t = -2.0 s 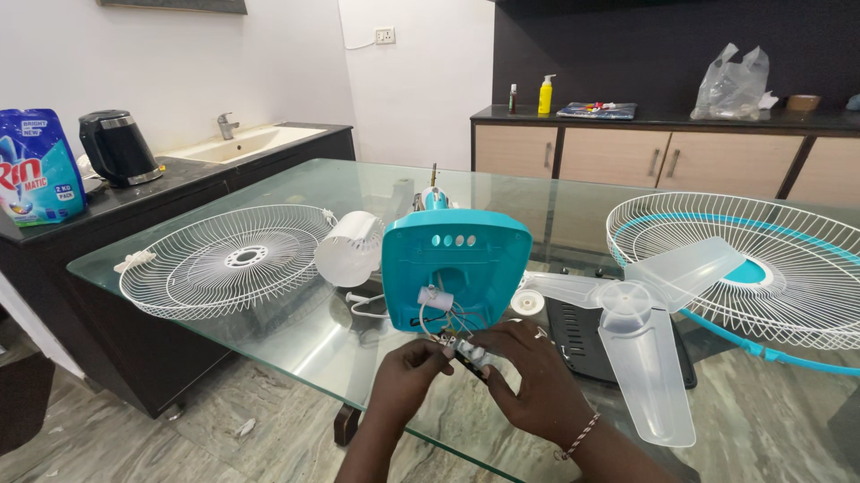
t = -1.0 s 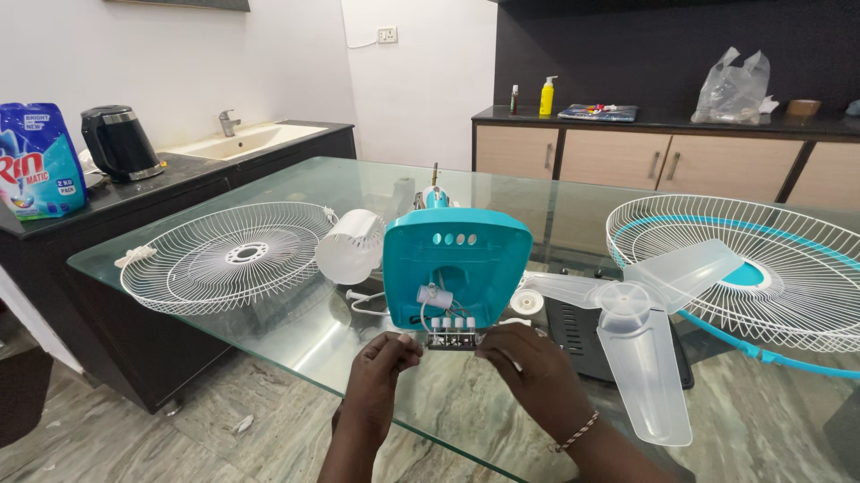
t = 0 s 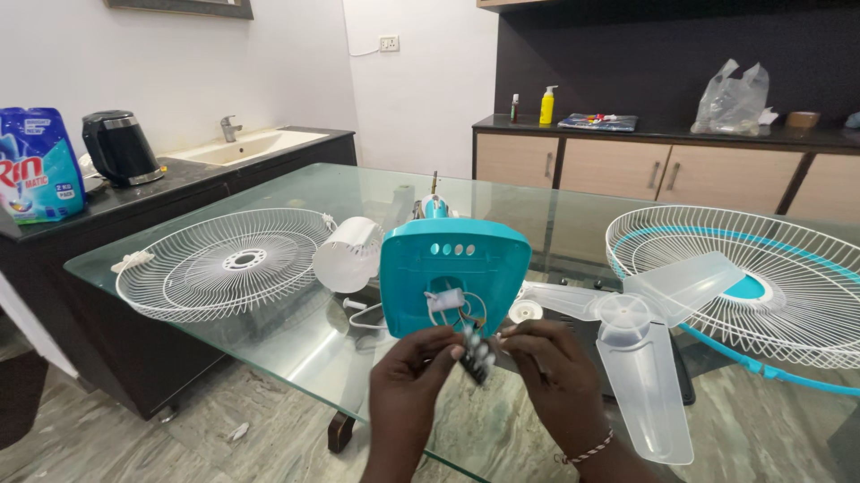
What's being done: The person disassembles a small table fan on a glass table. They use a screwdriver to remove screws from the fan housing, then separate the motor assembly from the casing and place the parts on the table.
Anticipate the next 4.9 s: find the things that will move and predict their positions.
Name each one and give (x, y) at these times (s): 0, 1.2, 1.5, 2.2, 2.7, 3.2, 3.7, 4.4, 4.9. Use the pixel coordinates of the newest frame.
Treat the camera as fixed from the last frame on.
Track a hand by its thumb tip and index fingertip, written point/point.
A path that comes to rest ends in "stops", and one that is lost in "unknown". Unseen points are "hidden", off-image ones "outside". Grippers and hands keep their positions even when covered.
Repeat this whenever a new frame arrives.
black switch block with white buttons: (473, 357) (455, 363) (447, 302) (456, 265) (451, 266) (455, 263) (453, 260) (450, 259) (443, 258)
translucent three-blade fan propeller: (623, 317) (623, 317) (623, 317) (623, 317) (623, 317) (623, 317) (623, 317) (623, 317) (623, 299)
left hand: (456, 349)/(451, 330) (436, 391)/(431, 347) (422, 322)/(418, 292) (420, 265)/(407, 198) (432, 284)/(422, 214) (431, 274)/(423, 215) (431, 268)/(422, 216) (430, 263)/(420, 216) (421, 263)/(411, 214)
right hand: (509, 347)/(509, 339) (482, 369)/(476, 352) (493, 298)/(478, 296) (491, 270)/(486, 277) (491, 265)/(480, 278) (492, 263)/(480, 274) (485, 267)/(482, 270) (502, 276)/(525, 263) (575, 335)/(576, 287)

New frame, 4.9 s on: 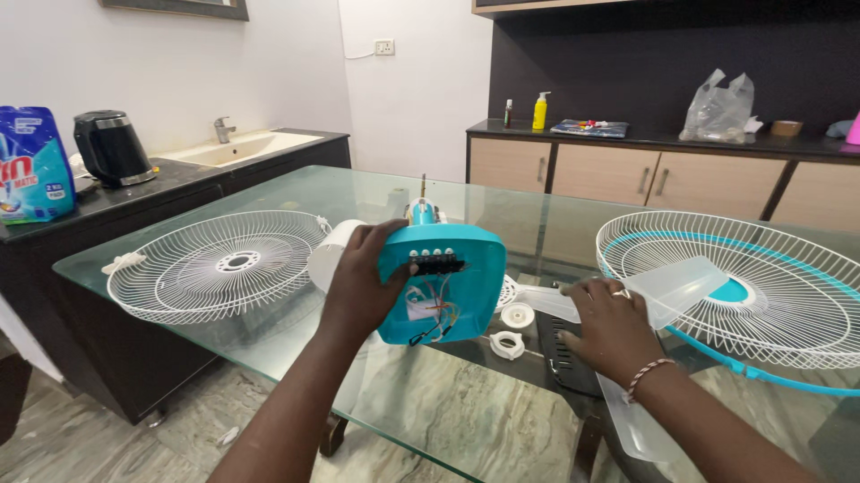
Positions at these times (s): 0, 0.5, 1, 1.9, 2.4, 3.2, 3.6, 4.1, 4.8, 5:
translucent three-blade fan propeller: (611, 303) (629, 304) (684, 284) (710, 289) stops
right hand: (565, 339)/(566, 292) (588, 326)/(590, 302) (637, 286)/(641, 285) (672, 292)/(672, 287) (559, 296)/(557, 271) (453, 268)/(463, 220) (451, 265)/(466, 223) (451, 262)/(466, 221) (463, 272)/(492, 224) (465, 272)/(493, 230)

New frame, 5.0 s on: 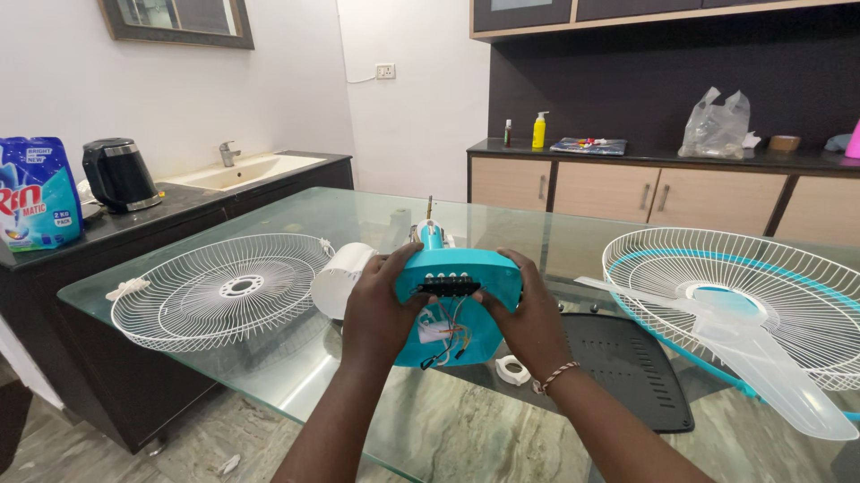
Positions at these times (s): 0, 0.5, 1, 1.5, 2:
right hand: (473, 296)/(500, 253) (505, 310)/(524, 267) (572, 375)/(564, 374) (562, 386)/(557, 383) (546, 365)/(555, 360)

